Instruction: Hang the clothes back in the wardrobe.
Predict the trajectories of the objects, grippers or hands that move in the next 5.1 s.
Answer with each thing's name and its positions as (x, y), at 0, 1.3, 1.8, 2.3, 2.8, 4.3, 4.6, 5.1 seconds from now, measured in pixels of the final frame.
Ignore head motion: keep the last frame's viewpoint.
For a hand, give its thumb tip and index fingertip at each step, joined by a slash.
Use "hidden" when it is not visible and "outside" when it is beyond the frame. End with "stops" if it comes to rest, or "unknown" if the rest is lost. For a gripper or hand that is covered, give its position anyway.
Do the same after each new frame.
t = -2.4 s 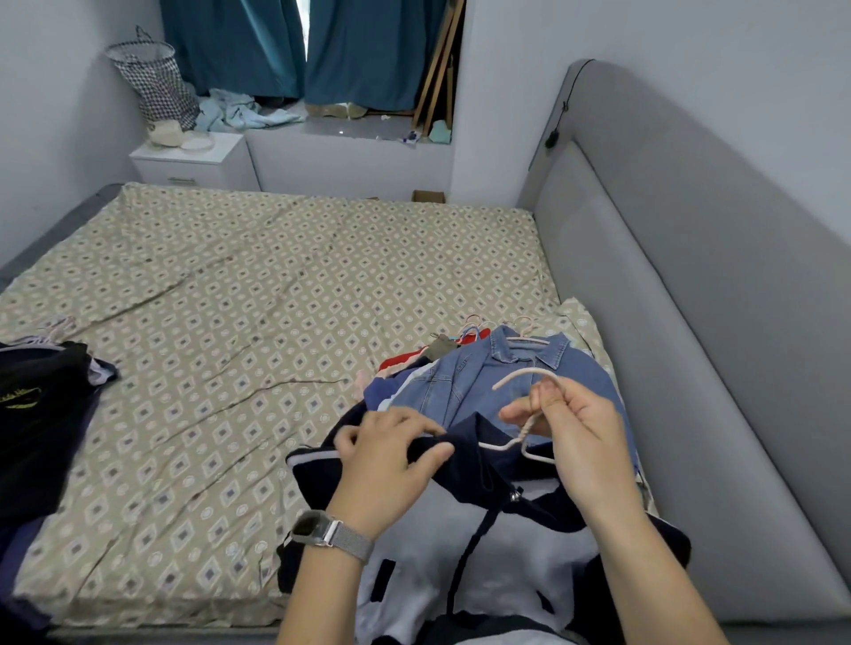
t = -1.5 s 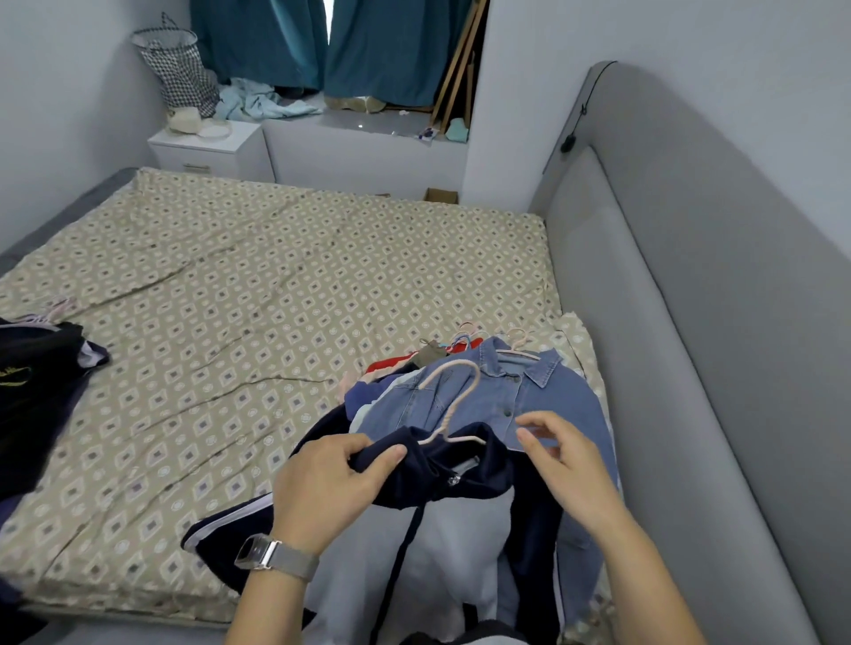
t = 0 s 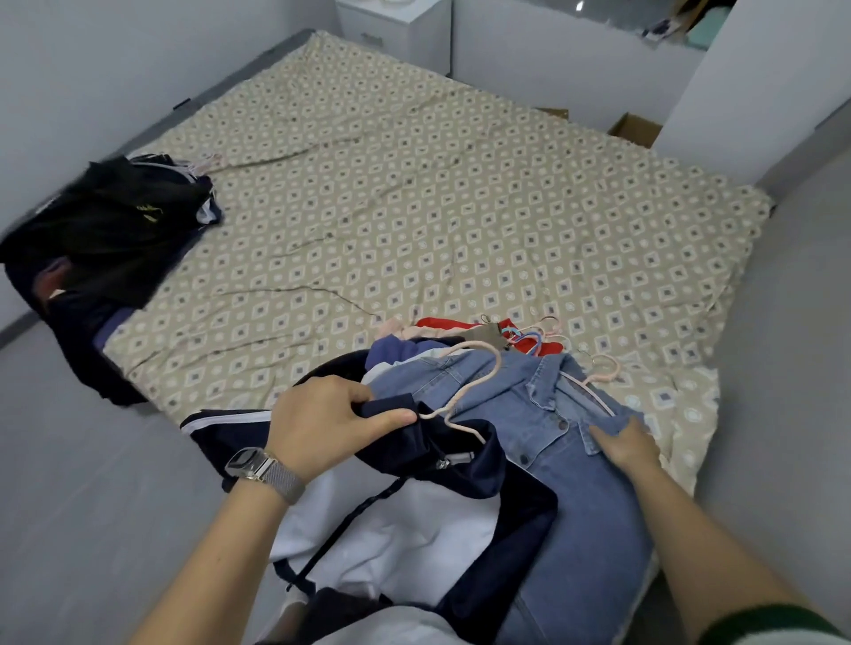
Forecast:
navy and white zip jacket on hanger: (399, 519) (314, 595) outside outside outside outside outside hidden
blue denim shirt on hanger: (558, 465) (477, 509) (249, 596) outside outside outside outside outside
left hand: (410, 416)/(353, 415) (314, 482)/(269, 485) (117, 558)/(83, 543) outside outside unknown
right hand: (586, 430)/(623, 422) (498, 418)/(521, 448) (366, 473)/(425, 517) (50, 555)/(150, 576) outside outside outside unknown

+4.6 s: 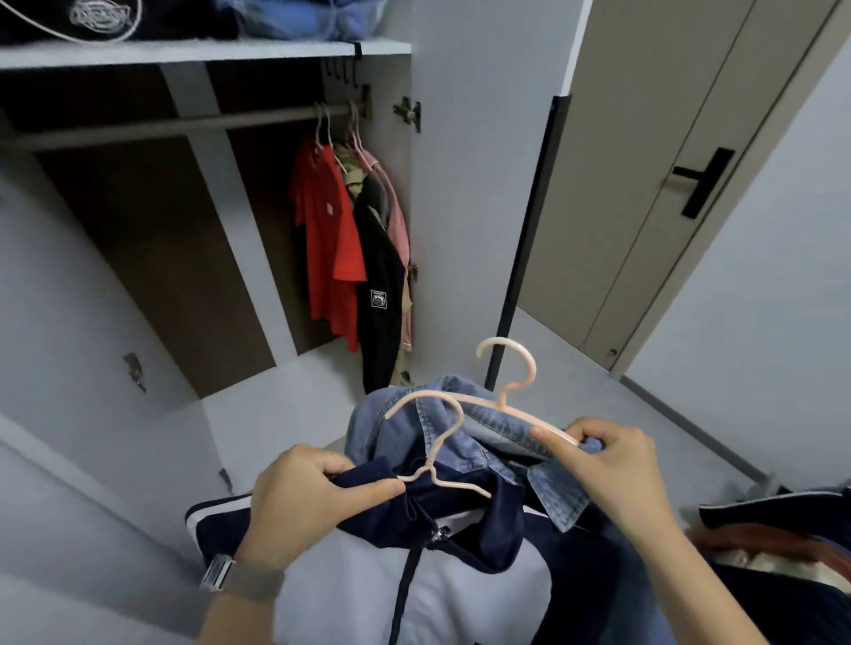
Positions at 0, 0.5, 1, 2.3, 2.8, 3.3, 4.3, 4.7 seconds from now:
navy and white zip jacket on hanger: (419, 572) (334, 401) (353, 301) (252, 237) (242, 214) (232, 223) (250, 217) (261, 209)
blue denim shirt on hanger: (512, 465) (394, 303) (398, 213) (300, 173) (324, 180) (318, 194) (330, 195) (343, 197)
left hand: (402, 489)/(354, 500) (322, 349)/(289, 374) (334, 265)/(309, 298) (246, 193)/(231, 223) (233, 167)/(217, 197) (229, 175)/(212, 202) (243, 171)/(230, 202) (250, 166)/(240, 189)
right hand: (536, 431)/(562, 455) (441, 307)/(474, 333) (423, 249)/(439, 262) (322, 184)/(332, 194) (324, 142)/(325, 149) (315, 148)/(319, 161) (326, 152)/(334, 164) (352, 151)/(360, 162)

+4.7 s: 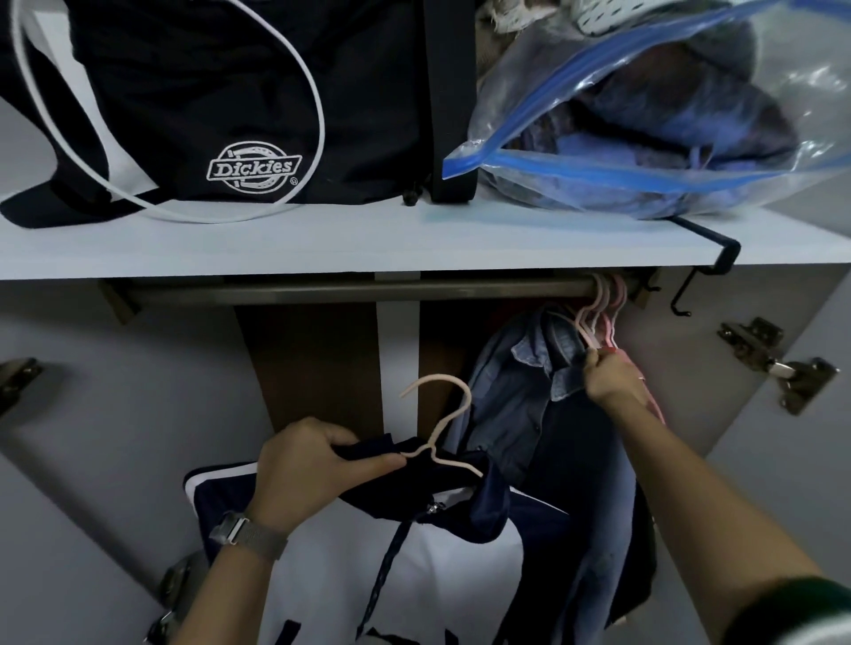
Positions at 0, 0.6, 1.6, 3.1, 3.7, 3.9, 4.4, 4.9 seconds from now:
navy and white zip jacket on hanger: (392, 559) (417, 576) (456, 582) (547, 476) (532, 464) (524, 455) (520, 455) (531, 473)
blue denim shirt on hanger: (558, 459) (564, 469) (597, 348) stops
left hand: (403, 460)/(378, 464) (429, 470)/(386, 489) (412, 450)/(404, 418) (445, 453)/(444, 445) (452, 448)/(452, 442) (444, 454)/(443, 455) (440, 462)/(430, 464) (471, 480)/(463, 480)
right hand: (593, 351)/(597, 363) (560, 415)/(599, 382) (531, 478)/(582, 528) (575, 356)/(583, 385) (553, 366)/(559, 393) (543, 371)/(543, 399) (538, 383)/(544, 393) (568, 492)/(579, 485)

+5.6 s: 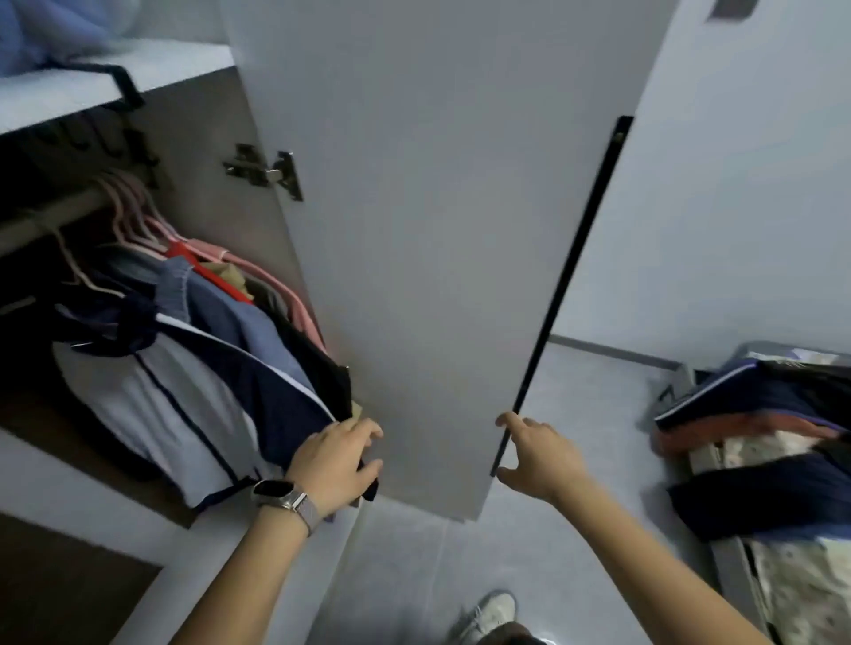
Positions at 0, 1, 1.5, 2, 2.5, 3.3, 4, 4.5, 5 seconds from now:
left hand: (385, 448)/(387, 424) outside outside outside outside unknown
right hand: (493, 463)/(497, 414) outside outside unknown

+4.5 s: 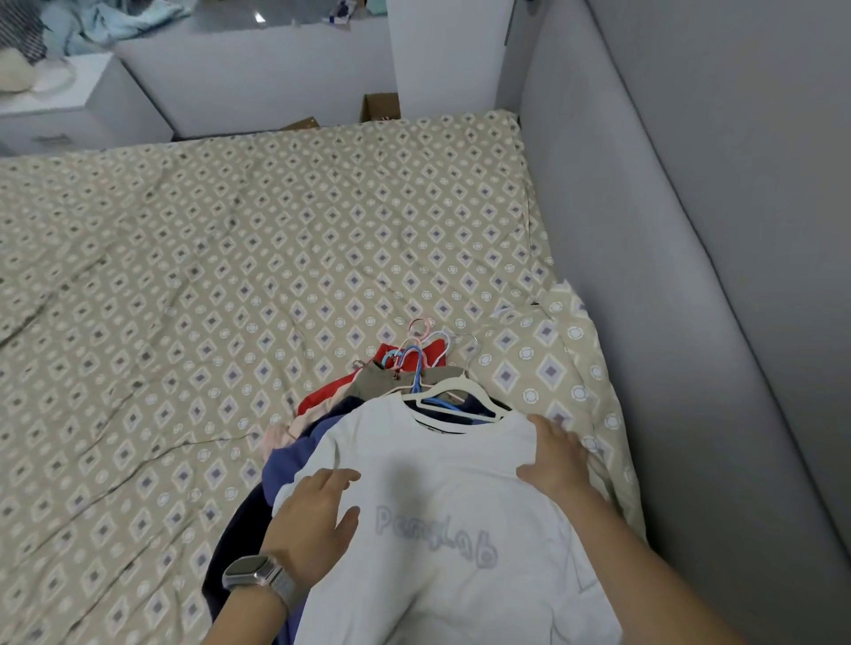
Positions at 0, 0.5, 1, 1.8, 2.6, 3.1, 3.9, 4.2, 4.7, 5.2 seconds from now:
white printed T-shirt on hanger: (439, 545) (434, 548) (433, 586) outside hidden hidden hidden hidden hidden hidden
left hand: (357, 501)/(360, 466) (357, 476)/(359, 440) (326, 511)/(320, 471) outside unknown
right hand: (522, 468)/(532, 417) (501, 477)/(518, 445) (463, 483)/(527, 507) outside unknown

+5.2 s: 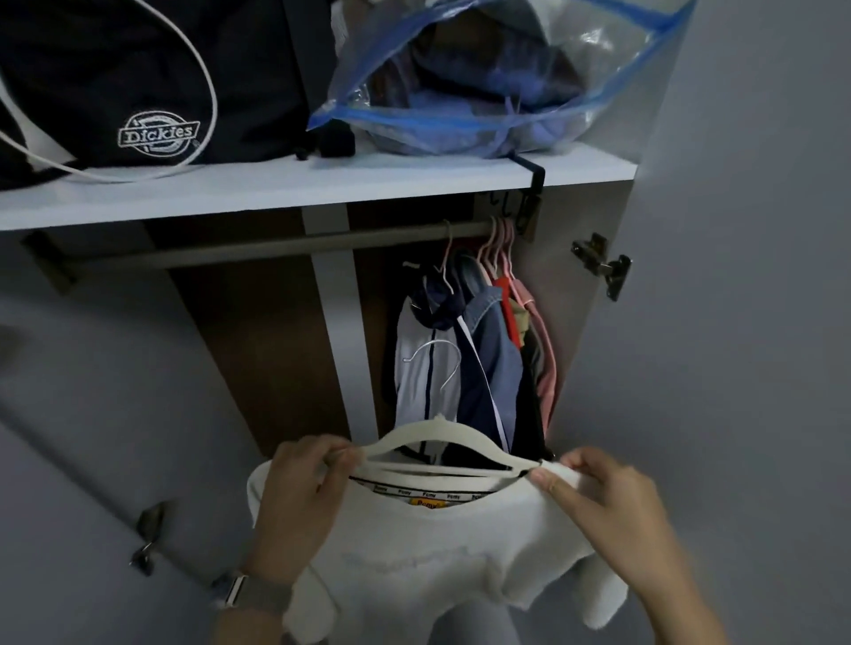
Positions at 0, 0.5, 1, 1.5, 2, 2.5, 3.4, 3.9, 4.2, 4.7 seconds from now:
white printed T-shirt on hanger: (432, 565) (417, 424) (416, 357) (418, 354) (407, 367) (412, 383) (426, 445) hidden hidden hidden
left hand: (363, 449)/(362, 457) (360, 310)/(372, 327) (393, 262)/(395, 279) (403, 291)/(406, 271) (385, 302)/(389, 290) (397, 325)/(404, 313) outside/(706, 616) unknown
right hand: (533, 476)/(555, 482) (496, 356)/(518, 364) (460, 291)/(479, 317) (454, 281)/(472, 304) (438, 307)/(447, 328) (455, 335)/(476, 350) outside unknown

